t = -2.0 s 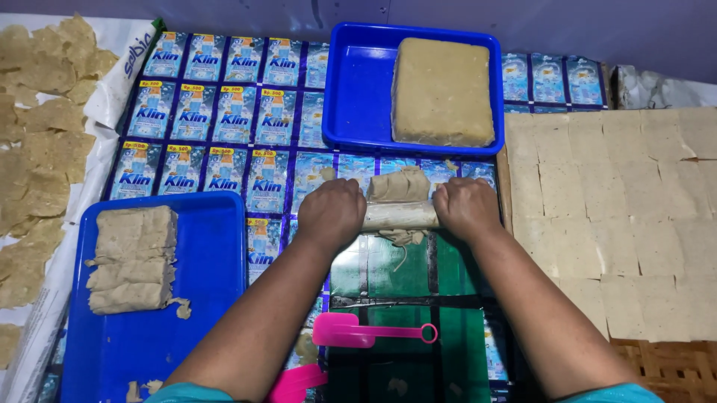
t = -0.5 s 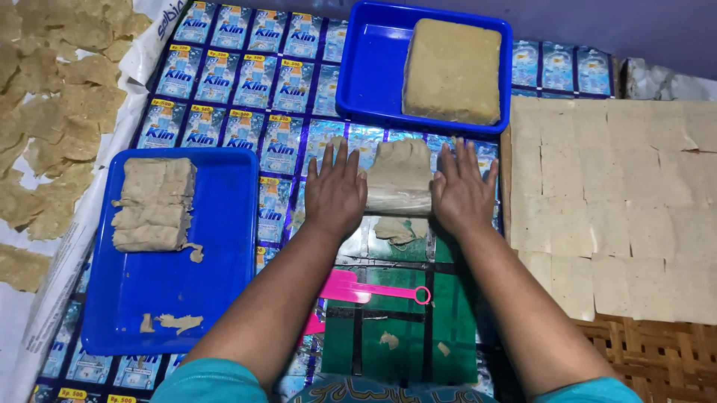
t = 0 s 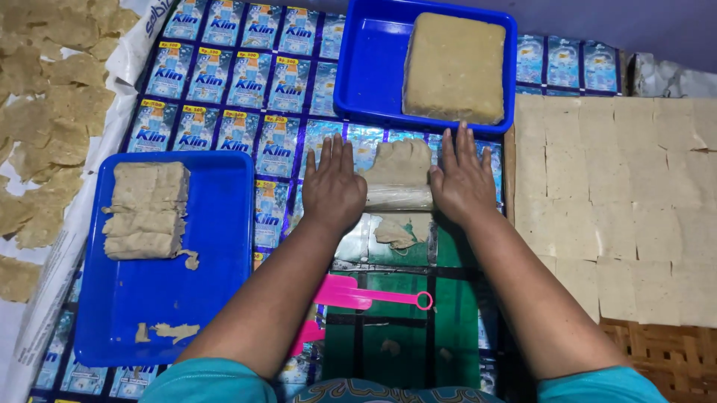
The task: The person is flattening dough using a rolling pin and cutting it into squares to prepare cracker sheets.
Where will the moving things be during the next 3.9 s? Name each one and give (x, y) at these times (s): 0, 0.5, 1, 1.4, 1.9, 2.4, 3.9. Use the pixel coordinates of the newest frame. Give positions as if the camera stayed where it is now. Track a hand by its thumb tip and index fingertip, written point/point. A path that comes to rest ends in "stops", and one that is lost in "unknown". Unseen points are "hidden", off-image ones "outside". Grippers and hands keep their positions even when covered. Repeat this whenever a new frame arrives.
plastic-wrapped rolling pin: (398, 198) (393, 219) (395, 186) (396, 177) (404, 180) (456, 172) (389, 216)
left hand: (356, 175)/(348, 146) (353, 211)/(348, 181) (353, 147)/(347, 111) (357, 139)/(347, 104) (380, 247)/(389, 228) (403, 215)/(403, 213) (348, 199)/(340, 173)
right hand: (432, 168)/(445, 132) (433, 208)/(446, 175) (437, 151)/(443, 111) (431, 138)/(437, 101) (446, 219)/(459, 189) (482, 228)/(505, 203) (425, 205)/(436, 178)

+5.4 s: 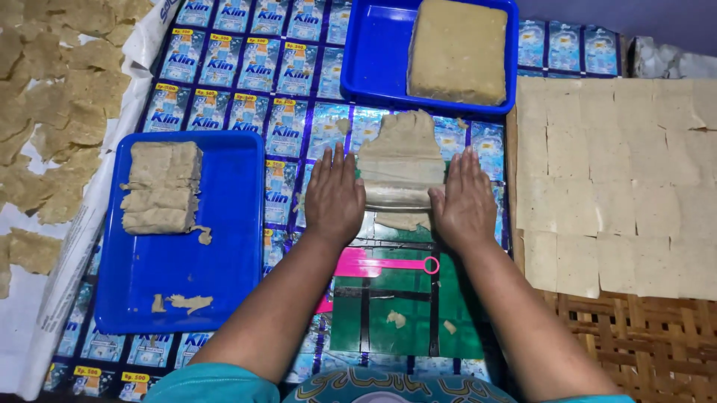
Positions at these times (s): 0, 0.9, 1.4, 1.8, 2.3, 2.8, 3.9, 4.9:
plastic-wrapped rolling pin: (397, 197) (401, 168) (401, 191) (359, 186) (324, 202) stops
pink spatula with ring handle: (379, 263) (379, 263) (379, 263) (369, 291) (425, 271) (528, 187) (456, 169) (504, 220)
left hand: (360, 183)/(351, 155) (364, 115)/(348, 81) (381, 201)/(370, 168) (347, 241)/(325, 220) (322, 263)/(328, 240) (325, 271)/(325, 240) stops
right hand: (432, 190)/(455, 157) (430, 120)/(453, 84) (433, 190)/(451, 157) (356, 301)/(352, 282) (414, 272)/(410, 261) (501, 184)/(495, 180) (436, 174)/(437, 176) (483, 220)/(481, 217)

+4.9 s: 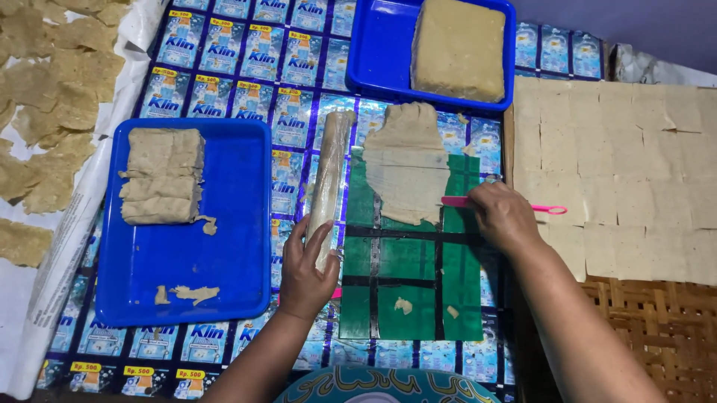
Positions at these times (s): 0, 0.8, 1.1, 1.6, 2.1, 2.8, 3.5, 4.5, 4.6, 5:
pink spatula with ring handle: (501, 205) (460, 202) (425, 200) (463, 241) (447, 247) (444, 200) (391, 243) (468, 221) (488, 250) (491, 209)
right hand: (475, 207)/(474, 205) (432, 204)/(435, 206) (397, 207)/(399, 205) (461, 230)/(469, 230) (442, 241)/(449, 240) (443, 196)/(451, 192) (388, 220)/(399, 218) (460, 221)/(463, 196) (468, 237)/(465, 215) (450, 201)/(447, 190)

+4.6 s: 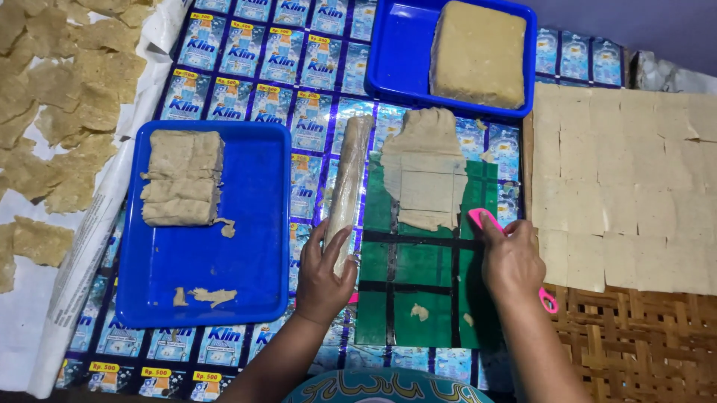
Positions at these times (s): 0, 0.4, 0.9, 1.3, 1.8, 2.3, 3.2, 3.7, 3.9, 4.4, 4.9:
pink spatula with ring handle: (511, 257) (507, 211) (490, 207) (470, 247) (410, 223) (495, 234) (463, 233) (457, 221) (431, 212) (447, 208) (466, 239)
cut dough square: (427, 191) (427, 191) (427, 191) (427, 191) (427, 191) (427, 191) (427, 191) (434, 196) (415, 194) (420, 196) (463, 208)
ragged dough strip: (427, 219) (427, 219) (427, 219) (421, 220) (376, 209) (376, 202) stops
left hand: (348, 259)/(351, 229) (347, 262)/(350, 232) (345, 265)/(349, 236) (345, 265)/(349, 237) (347, 269)/(350, 239) (346, 271)/(350, 240) (372, 269)/(377, 239) (415, 179)/(420, 182) (401, 164)/(431, 180) (398, 159)/(418, 175) (471, 199)/(476, 190)
right hand: (486, 242)/(483, 221) (468, 206)/(464, 194) (478, 199)/(481, 206) (466, 235)/(469, 243) (398, 230)/(394, 204) (489, 247)/(514, 207) (457, 231)/(462, 232) (455, 222)/(459, 219) (434, 236)/(434, 222) (449, 236)/(456, 211) (505, 234)/(490, 219)

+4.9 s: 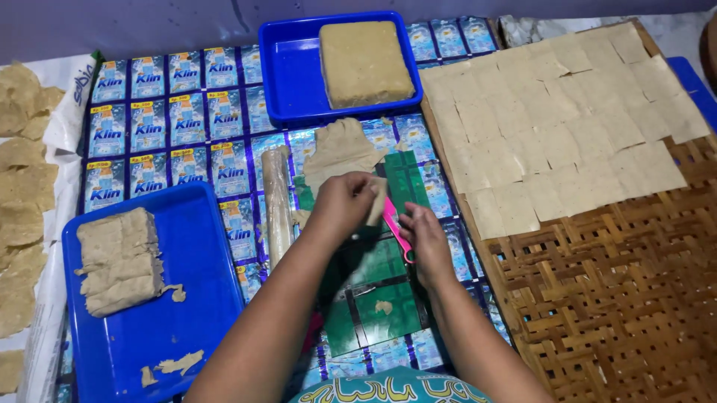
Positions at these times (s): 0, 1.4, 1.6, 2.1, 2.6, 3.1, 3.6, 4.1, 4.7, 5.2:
pink spatula with ring handle: (395, 227) (390, 216) (390, 216) (390, 216) (390, 216) (390, 216) (390, 216) (390, 216) (396, 265) (389, 275)
cut dough square: (375, 199) (683, 152) (679, 154) (679, 158) (685, 170) (685, 170) hidden hidden hidden hidden
left hand: (374, 189)/(378, 180) (480, 243)/(470, 212) (481, 242)/(470, 212) (481, 241)/(469, 212) (475, 238)/(471, 212) (395, 320)/(380, 276) (384, 346)/(396, 320) (378, 351)/(390, 322) (328, 256)/(320, 229) (333, 146)/(308, 142)
right hand: (420, 211)/(408, 202) (714, 151)/(702, 143) (710, 162)/(701, 160) outside/(710, 167) (613, 224)/(610, 212) (446, 254)/(454, 256) (437, 253)/(445, 259) (435, 260)/(441, 266) (413, 278)/(410, 265) (358, 143)/(369, 138)

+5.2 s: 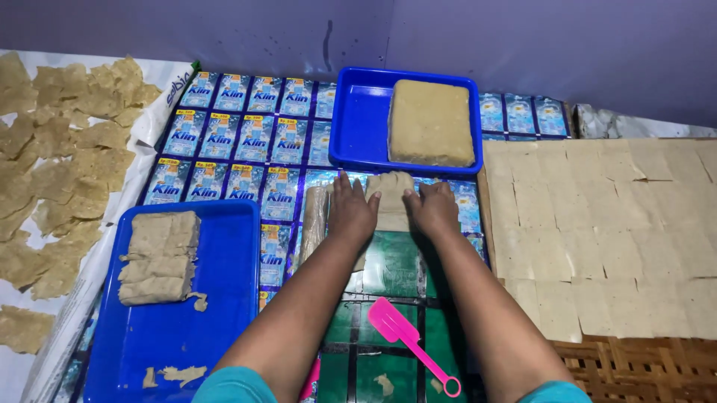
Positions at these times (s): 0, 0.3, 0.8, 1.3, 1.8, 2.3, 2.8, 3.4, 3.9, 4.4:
plastic-wrapped rolling pin: (307, 255) (307, 255) (307, 255) (292, 263) (359, 298) (394, 222) (393, 229) (390, 244) (386, 245) (384, 251)
flattened piece of dough: (389, 201) (389, 203) (396, 216) (389, 223) stops
left hand: (380, 193)/(357, 182) (371, 209)/(362, 191) (383, 213)/(375, 193) (326, 263)/(289, 227) (391, 308)/(393, 270) (373, 200)/(361, 205) (367, 195)/(359, 210) (359, 216)/(353, 222) (356, 226)/(349, 199) (356, 230)/(351, 203)
right hand: (405, 193)/(418, 189) (399, 212)/(411, 193) (414, 218)/(423, 204) (397, 278)/(398, 274) (392, 285)/(412, 268) (418, 199)/(429, 206) (423, 204)/(429, 217) (422, 219)/(429, 231) (418, 228)/(423, 204) (414, 232)/(420, 207)

